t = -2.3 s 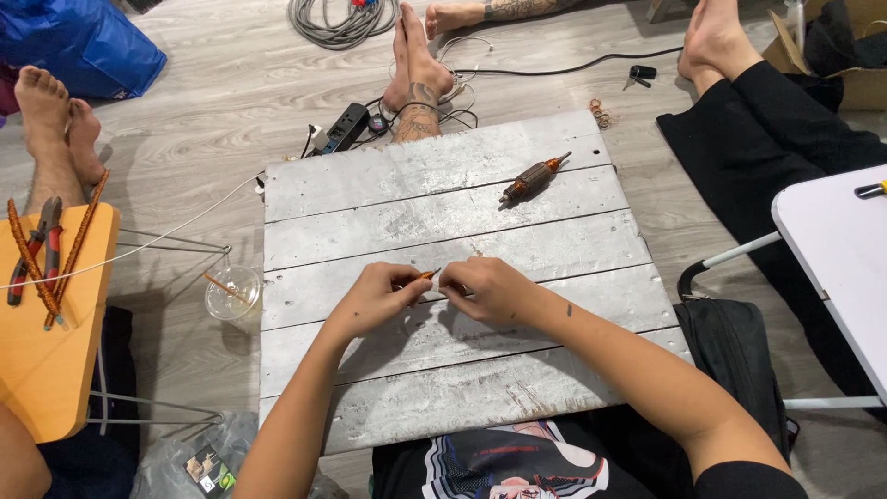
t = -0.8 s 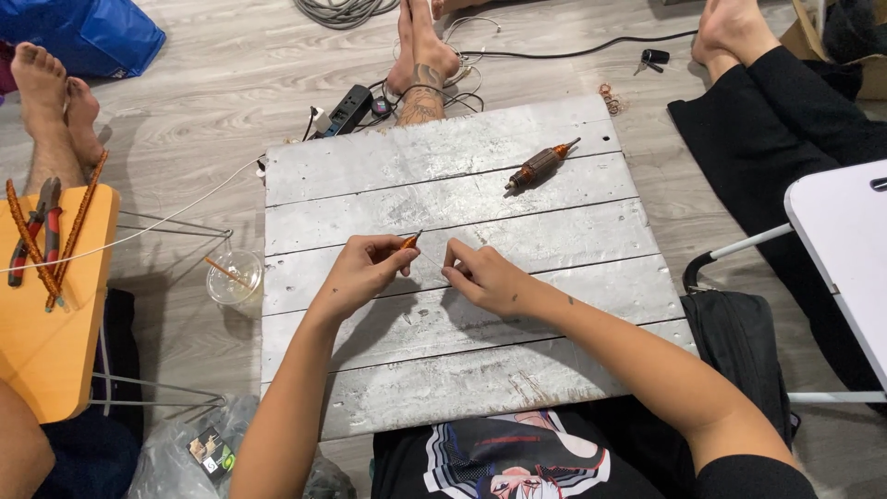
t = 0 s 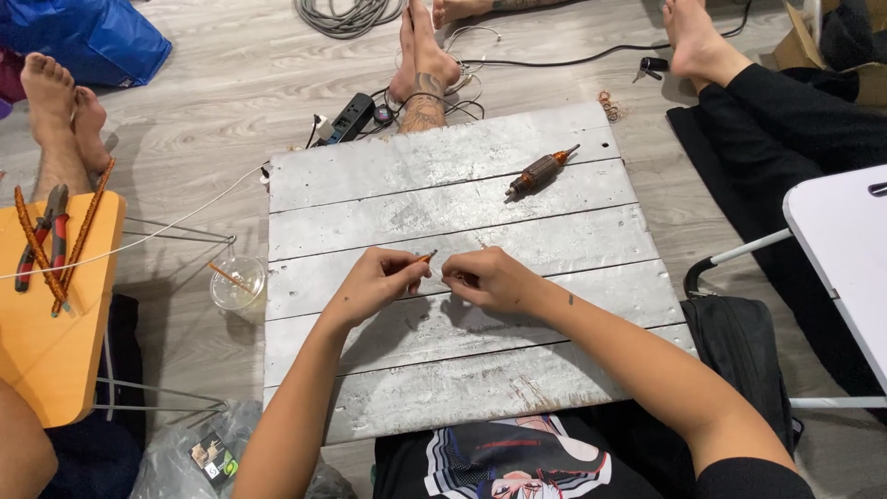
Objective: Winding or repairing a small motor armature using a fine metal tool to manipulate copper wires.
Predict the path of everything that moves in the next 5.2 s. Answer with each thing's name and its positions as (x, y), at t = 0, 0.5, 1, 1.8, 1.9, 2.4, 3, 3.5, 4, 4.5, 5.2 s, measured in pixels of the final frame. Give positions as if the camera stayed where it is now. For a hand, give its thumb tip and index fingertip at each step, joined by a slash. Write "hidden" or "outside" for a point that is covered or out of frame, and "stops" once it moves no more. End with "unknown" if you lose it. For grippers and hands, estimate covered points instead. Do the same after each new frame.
thin metal rod wound with copper wire: (421, 259) (420, 270) (441, 300) (441, 297) (432, 283) (442, 309) (436, 296) (423, 265) (425, 283) (432, 280) (439, 303)
left hand: (424, 270)/(430, 284) (424, 279)/(426, 292) (440, 310)/(442, 316) (440, 306)/(437, 317) (434, 292)/(436, 295) (442, 314)/(433, 328) (437, 301)/(439, 308) (428, 276)/(424, 294) (432, 292)/(431, 305) (434, 288)/(434, 296) (445, 313)/(434, 326)

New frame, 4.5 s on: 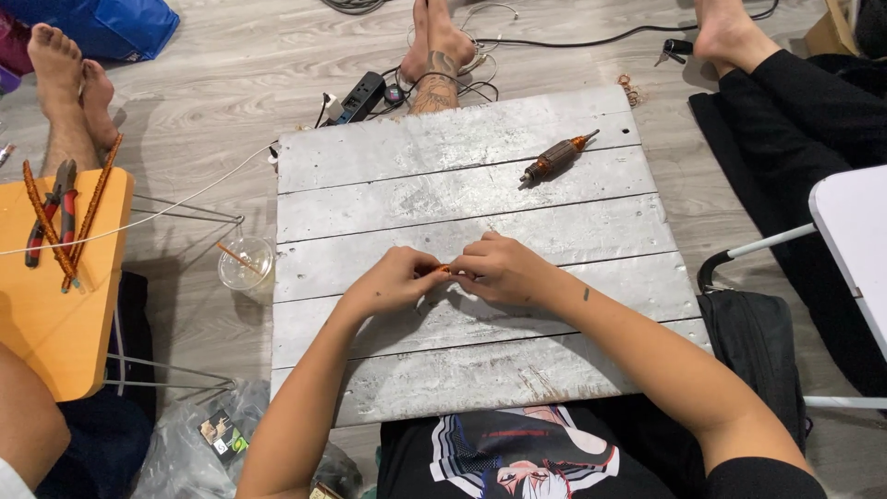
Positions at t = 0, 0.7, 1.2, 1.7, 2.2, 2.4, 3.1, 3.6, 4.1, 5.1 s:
thin metal rod wound with copper wire: (441, 269) (447, 293) (437, 270) (430, 249) (424, 235) (422, 234) (415, 222) (429, 259) (434, 257) (424, 246)
left hand: (443, 278)/(443, 285) (453, 303)/(441, 316) (444, 278)/(439, 292) (436, 257)/(436, 262) (430, 242)/(433, 251) (430, 240)/(432, 250) (424, 227)/(429, 237) (436, 265)/(440, 273) (450, 263)/(446, 269) (432, 256)/(435, 257)
right hand: (456, 275)/(460, 275) (455, 281)/(459, 277) (457, 266)/(459, 264) (460, 258)/(457, 253) (460, 255)/(451, 256) (460, 258)/(455, 255) (461, 247)/(448, 243) (458, 253)/(451, 261) (465, 252)/(460, 251) (457, 265)/(459, 264)

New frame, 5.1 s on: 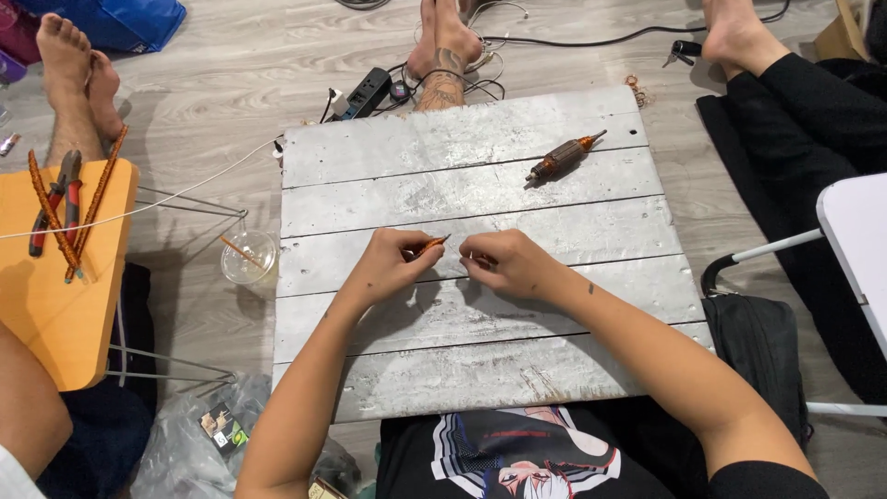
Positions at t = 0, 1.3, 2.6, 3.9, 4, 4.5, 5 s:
thin metal rod wound with copper wire: (431, 244) (444, 248) (439, 260) (439, 268) (439, 265) (433, 257) (440, 249)
left hand: (439, 254)/(441, 255) (453, 254)/(445, 273) (446, 266)/(441, 280) (448, 277)/(440, 282) (448, 272)/(438, 277) (440, 267)/(443, 253) (445, 255)/(448, 257)

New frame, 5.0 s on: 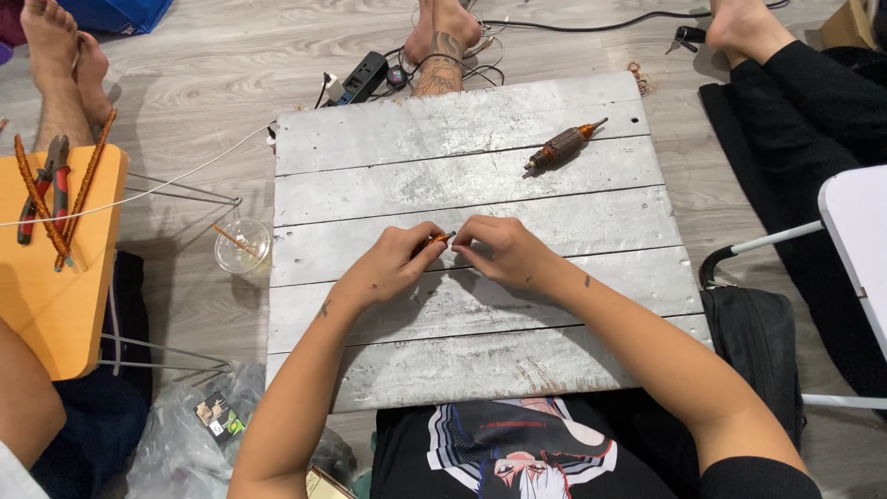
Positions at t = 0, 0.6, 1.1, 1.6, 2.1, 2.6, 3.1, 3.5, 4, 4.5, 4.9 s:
thin metal rod wound with copper wire: (437, 241) (412, 217) (283, 172) (159, 198) (284, 183) (442, 234) (443, 238) (450, 261) (449, 258) (437, 243) (437, 251)
left hand: (441, 247)/(445, 249) (427, 214)/(421, 230) (292, 165)/(312, 190) (119, 128)/(147, 162) (288, 177)/(297, 189) (457, 240)/(445, 242) (458, 244)/(449, 247) (462, 265)/(450, 271) (457, 267)/(444, 270) (447, 253)/(444, 259) (449, 259)/(451, 264)
right hand: (459, 250)/(458, 249) (456, 244)/(455, 240) (456, 238)/(449, 237) (467, 236)/(457, 230) (478, 232)/(458, 200) (451, 260)/(441, 221) (466, 244)/(462, 244) (470, 256)/(466, 255) (461, 262)/(462, 259) (463, 254)/(462, 252) (465, 247)/(460, 249)

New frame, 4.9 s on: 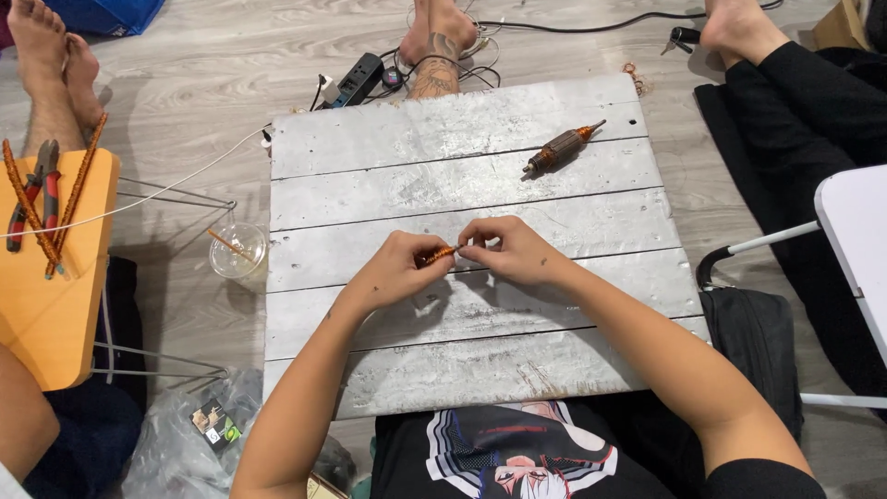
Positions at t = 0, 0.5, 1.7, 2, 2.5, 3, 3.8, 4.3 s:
thin metal rod wound with copper wire: (438, 254) (437, 241) (444, 272) (432, 247) (433, 245) (447, 268) (449, 274) (430, 237)
left hand: (450, 261)/(451, 266) (446, 252)/(448, 255) (448, 277)/(450, 280) (439, 258)/(442, 260) (442, 252)/(445, 255) (449, 276)/(453, 278) (453, 284)/(461, 288) (441, 245)/(443, 246)

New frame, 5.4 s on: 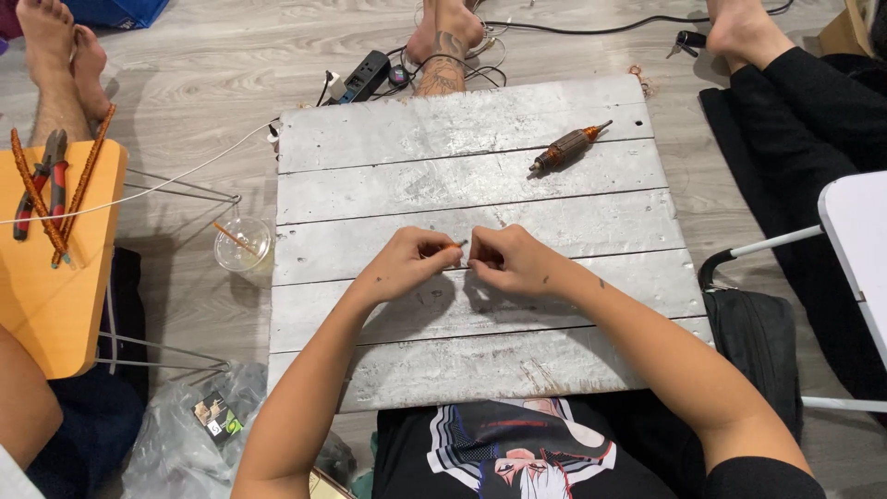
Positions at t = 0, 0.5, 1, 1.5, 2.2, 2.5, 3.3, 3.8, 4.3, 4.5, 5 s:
thin metal rod wound with copper wire: (448, 248) (453, 257) (456, 257) (454, 255) (458, 286) (442, 249) (451, 259) (456, 279) (448, 265) (442, 246) (451, 259)
left hand: (459, 253)/(459, 265) (459, 264)/(460, 272) (463, 260)/(463, 274) (458, 264)/(457, 270) (463, 295)/(465, 302) (448, 262)/(449, 266) (455, 271)/(456, 282) (464, 289)/(464, 304) (456, 272)/(455, 280) (449, 257)/(445, 264) (460, 265)/(460, 278)
right hand: (472, 265)/(477, 266) (471, 267)/(473, 263) (476, 258)/(464, 255) (471, 262)/(470, 259) (472, 259)/(472, 259) (470, 267)/(465, 265) (469, 269)/(469, 268) (468, 268)/(469, 268) (467, 270)/(468, 267) (466, 264)/(463, 262) (472, 256)/(464, 253)

